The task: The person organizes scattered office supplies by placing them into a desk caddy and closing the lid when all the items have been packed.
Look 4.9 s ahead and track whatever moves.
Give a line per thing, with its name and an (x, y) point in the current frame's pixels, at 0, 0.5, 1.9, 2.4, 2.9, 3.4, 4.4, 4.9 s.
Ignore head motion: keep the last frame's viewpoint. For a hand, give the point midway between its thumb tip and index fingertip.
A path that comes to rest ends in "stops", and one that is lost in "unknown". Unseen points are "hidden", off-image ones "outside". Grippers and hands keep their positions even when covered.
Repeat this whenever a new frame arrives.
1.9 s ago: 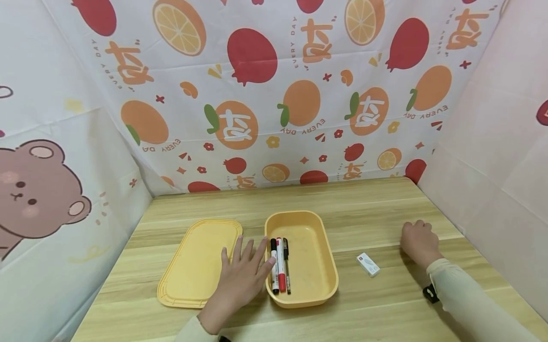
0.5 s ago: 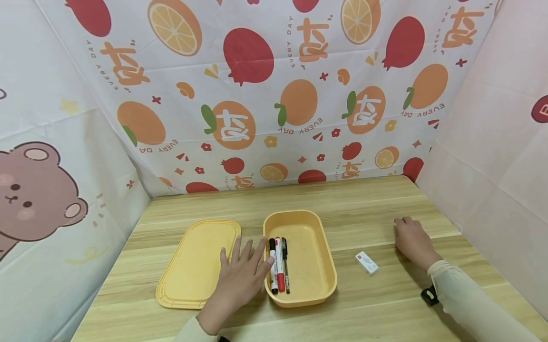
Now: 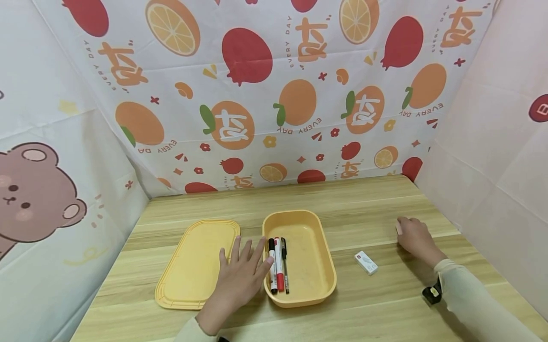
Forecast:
small pale pink stapler: (398, 228) (400, 228) (349, 222) (319, 231) (305, 237) (295, 247) (290, 254) (291, 253)
right hand: (385, 224) (387, 228) (333, 219) (302, 229) (286, 239) (277, 249) (271, 259) (269, 253)

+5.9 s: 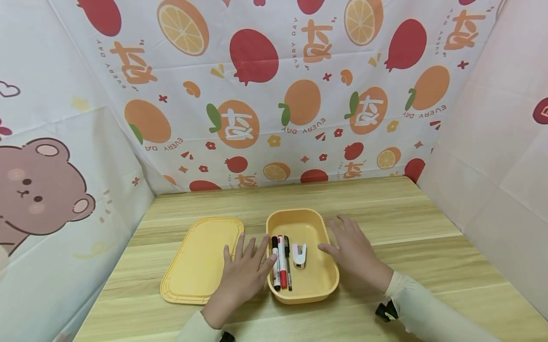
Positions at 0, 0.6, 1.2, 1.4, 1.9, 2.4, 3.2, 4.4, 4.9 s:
small white staple box: (367, 260) (367, 260) (364, 257) (364, 257) (364, 258) (364, 259) (336, 237) hidden hidden
right hand: (309, 233) (339, 245) (345, 252) (350, 252) (351, 255) (351, 260) (322, 240) (296, 253) (293, 258)

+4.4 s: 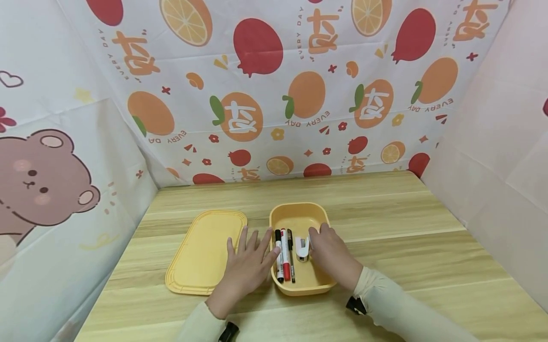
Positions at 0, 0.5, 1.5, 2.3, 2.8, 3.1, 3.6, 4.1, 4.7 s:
right hand: (299, 247) (296, 252) (287, 250) (262, 233) (222, 226) (216, 227) (216, 236) (211, 233) (213, 231)

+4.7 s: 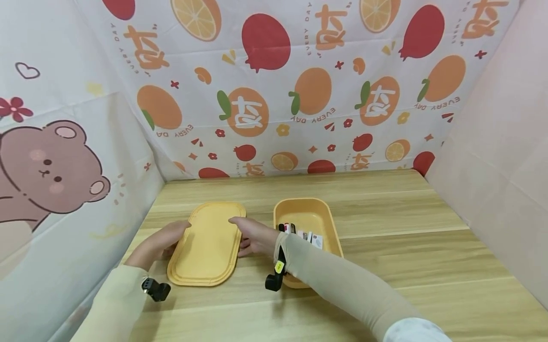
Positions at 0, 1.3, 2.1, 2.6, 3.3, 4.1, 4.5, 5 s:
yellow plastic lid: (207, 242) (234, 223) (274, 225) (299, 226) stops
left hand: (174, 233) (188, 213) (229, 215) (254, 217) (261, 216) (321, 193) (323, 202) (319, 205)
right hand: (218, 224) (253, 212) (292, 217) (316, 220) (322, 222) (319, 221) stops

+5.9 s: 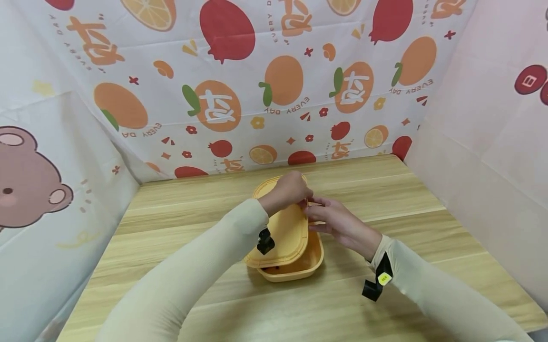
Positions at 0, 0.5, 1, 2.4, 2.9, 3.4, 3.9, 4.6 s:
yellow plastic lid: (277, 219) (274, 208) (284, 199) (283, 207) (284, 225) (286, 231) stops
left hand: (292, 196) (280, 173) (270, 162) (232, 184) (235, 208) (238, 215) (238, 215) (266, 204)
right hand: (291, 204) (298, 199) (301, 205) (304, 214) (302, 230) (303, 235) (302, 236) (274, 220)

